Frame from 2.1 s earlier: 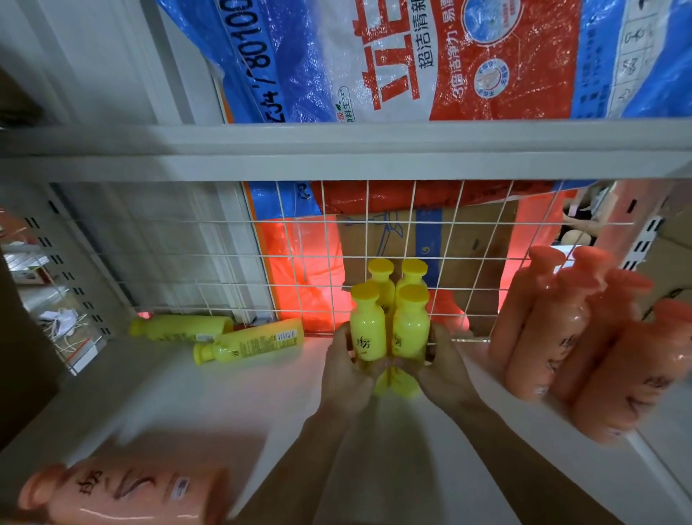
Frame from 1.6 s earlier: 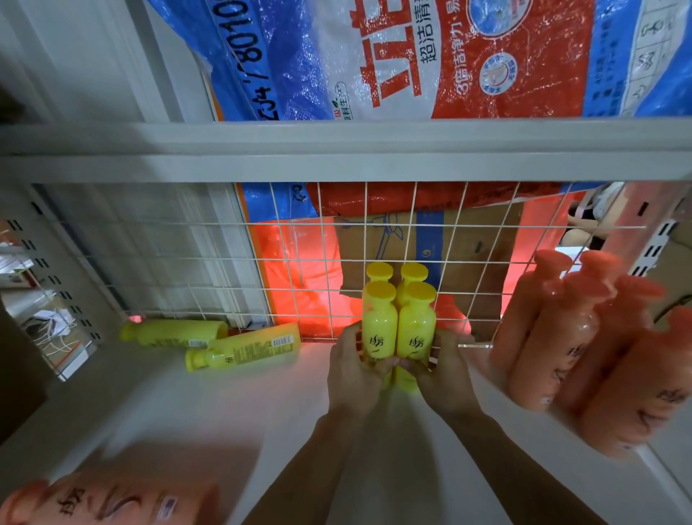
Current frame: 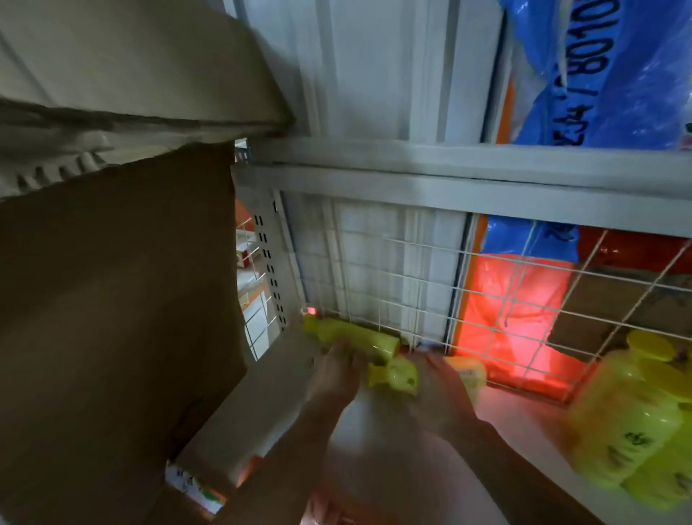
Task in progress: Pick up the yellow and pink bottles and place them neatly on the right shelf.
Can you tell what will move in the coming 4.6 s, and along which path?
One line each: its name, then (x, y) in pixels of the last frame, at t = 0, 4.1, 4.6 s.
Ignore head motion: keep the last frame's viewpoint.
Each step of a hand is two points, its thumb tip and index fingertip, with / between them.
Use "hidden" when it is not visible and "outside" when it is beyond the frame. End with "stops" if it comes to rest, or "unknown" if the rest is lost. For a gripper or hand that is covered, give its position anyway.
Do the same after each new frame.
yellow shampoo bottle: (353, 337) (687, 516) (651, 482)
yellow shampoo bottle: (430, 376) outside outside
left hand: (359, 348)/(351, 341) outside/(669, 487) outside/(651, 469)
right hand: (404, 399)/(401, 358) outside outside

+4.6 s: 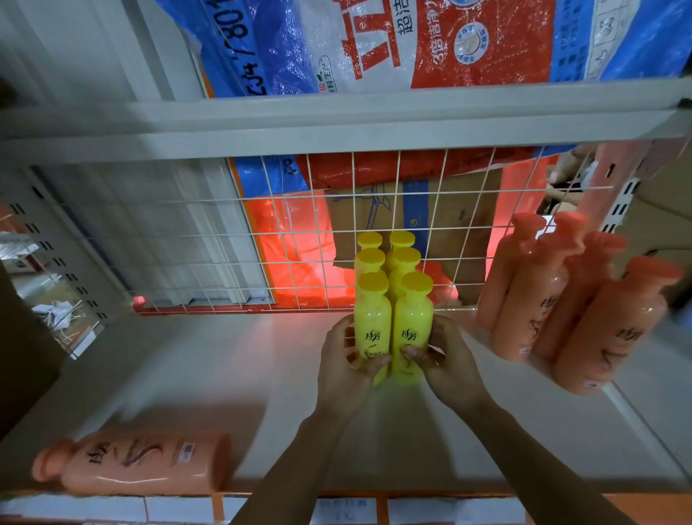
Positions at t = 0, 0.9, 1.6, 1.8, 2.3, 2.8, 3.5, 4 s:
pink shampoo bottle: (138, 461) (138, 461) (112, 465) (128, 426) (531, 351) (616, 337) (556, 331) (556, 325)
left hand: (389, 356)/(366, 315) (352, 352)/(328, 318) (94, 446)/(93, 428) (121, 404)/(109, 394) (467, 357)/(464, 338) (572, 345)/(570, 312) (544, 377)/(532, 332) (552, 366)/(538, 328)
right hand: (404, 351)/(417, 320) (407, 337)/(428, 310) (121, 501)/(146, 439) (148, 452)/(170, 411) (492, 394)/(527, 349) (595, 365)/(603, 327) (540, 375)/(561, 350) (551, 373)/(566, 350)

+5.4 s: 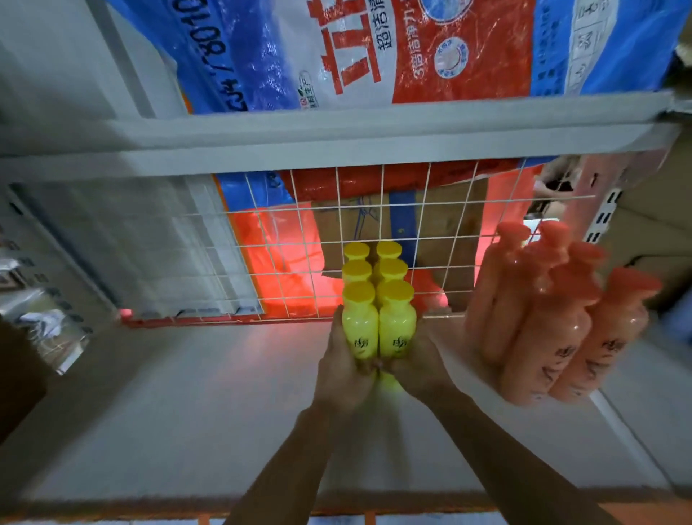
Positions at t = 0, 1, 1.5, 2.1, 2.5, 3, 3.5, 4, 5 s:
left hand: (381, 363)/(367, 322) (616, 370)/(548, 293) (604, 362)/(535, 302) outside outside outside outside outside outside
right hand: (379, 364)/(390, 331) (611, 363)/(594, 326) (580, 359)/(589, 304) outside outside outside outside outside outside

